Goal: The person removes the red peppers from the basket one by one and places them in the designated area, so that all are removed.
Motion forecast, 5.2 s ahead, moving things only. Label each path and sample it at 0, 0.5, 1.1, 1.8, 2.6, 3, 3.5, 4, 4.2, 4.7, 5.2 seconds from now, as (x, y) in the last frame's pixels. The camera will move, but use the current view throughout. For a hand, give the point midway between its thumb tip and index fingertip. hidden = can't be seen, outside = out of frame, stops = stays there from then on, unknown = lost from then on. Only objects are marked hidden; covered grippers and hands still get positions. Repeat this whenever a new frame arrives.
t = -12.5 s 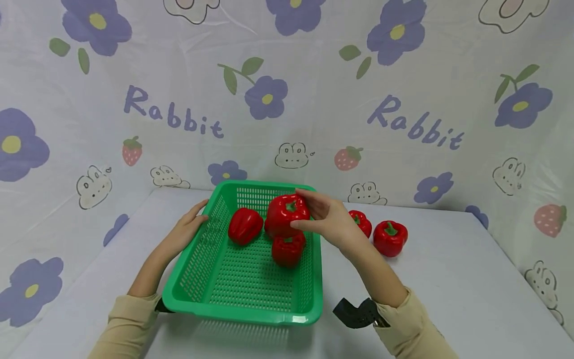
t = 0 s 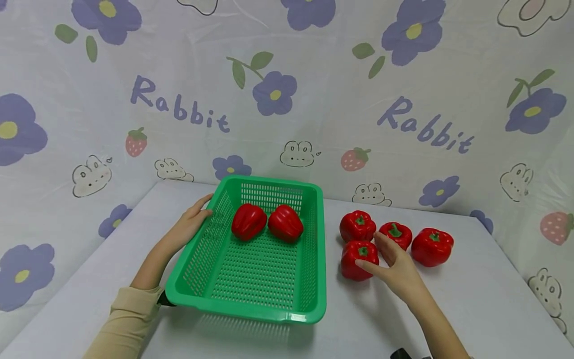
red bell pepper: (285, 223) (285, 223) (285, 223) (285, 223) (285, 223) (281, 228) (280, 227) (281, 223) (280, 220) (283, 196) (290, 182)
right hand: (364, 239) (353, 213) (322, 182) (297, 184) (288, 204) (289, 212) (286, 218) (288, 217) (288, 213) (291, 193) (300, 181)

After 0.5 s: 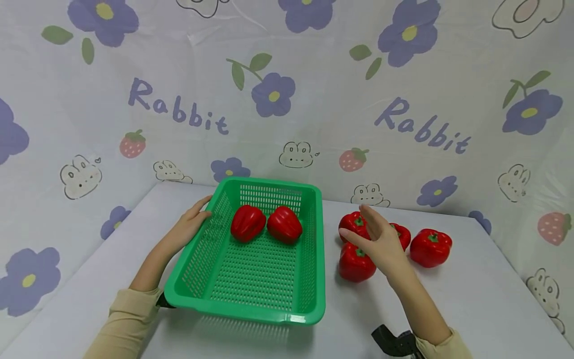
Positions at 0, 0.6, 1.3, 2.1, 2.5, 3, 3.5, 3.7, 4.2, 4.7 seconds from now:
red bell pepper: (284, 225) (284, 225) (284, 225) (284, 225) (280, 228) (279, 228) (280, 223) (279, 221) (281, 196) (289, 181)
right hand: (352, 213) (321, 182) (296, 184) (287, 205) (288, 213) (285, 219) (287, 218) (287, 214) (290, 193) (298, 181)

